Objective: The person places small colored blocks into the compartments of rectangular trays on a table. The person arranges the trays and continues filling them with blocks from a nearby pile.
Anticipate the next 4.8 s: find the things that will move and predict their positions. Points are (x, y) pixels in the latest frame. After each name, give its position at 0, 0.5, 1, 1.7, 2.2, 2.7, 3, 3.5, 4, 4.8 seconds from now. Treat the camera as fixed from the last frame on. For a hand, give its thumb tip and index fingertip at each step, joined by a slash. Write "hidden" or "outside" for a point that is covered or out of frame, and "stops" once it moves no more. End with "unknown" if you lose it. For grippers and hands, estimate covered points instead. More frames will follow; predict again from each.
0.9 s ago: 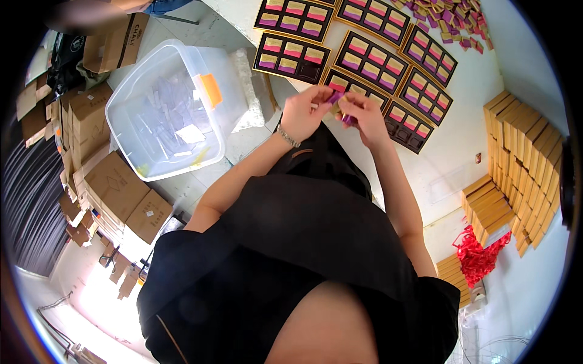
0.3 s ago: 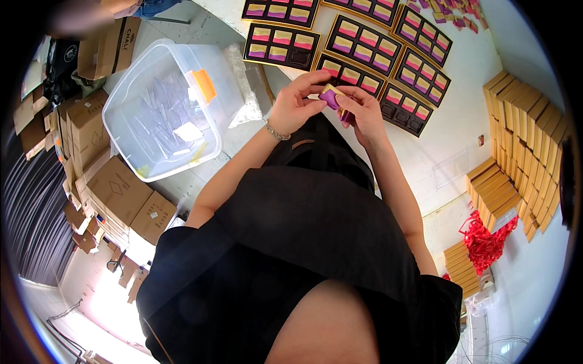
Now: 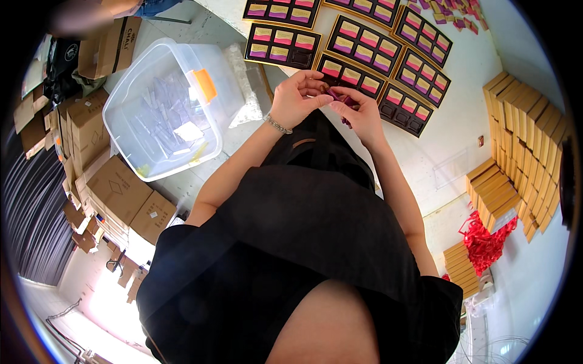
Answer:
purple and gold block: (330, 95) (324, 92) (296, 66) (299, 60) stops
purple and gold block: hidden hidden hidden hidden hidden hidden hidden (330, 95) (326, 84) (326, 82)
handful of purple and gold blocks: (348, 109) (349, 98) (348, 101) (351, 101) (350, 102) (350, 103) (348, 103) (337, 121) (340, 125) (347, 116)
left hand: (327, 98)/(323, 79) (319, 94)/(319, 79) (293, 65)/(288, 59) (306, 69)/(304, 63) (300, 75)/(301, 63) (302, 83)/(304, 62) (304, 82)/(305, 60) (322, 93)/(322, 87) (325, 86)/(328, 80) (335, 103)/(336, 95)
right hand: (332, 102)/(332, 89) (355, 83)/(344, 86) (351, 89)/(344, 94) (354, 89)/(346, 93) (353, 92)/(346, 96) (352, 92)/(346, 97) (353, 91)/(346, 97) (339, 98)/(330, 101) (338, 106)/(332, 109) (350, 109)/(345, 89)

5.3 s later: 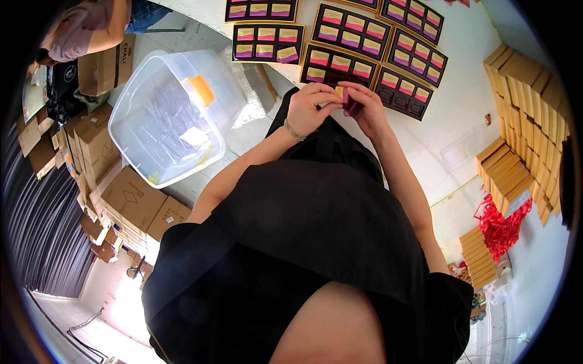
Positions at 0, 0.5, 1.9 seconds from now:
purple and gold block: (342, 94) (339, 98) (357, 97)
handful of purple and gold blocks: (352, 107) (352, 113) (369, 121)
left hand: (338, 102)/(337, 95) (334, 93)/(337, 83) (355, 93)/(357, 87)
right hand: (351, 89)/(341, 83) (343, 101)/(341, 101) (368, 101)/(361, 95)

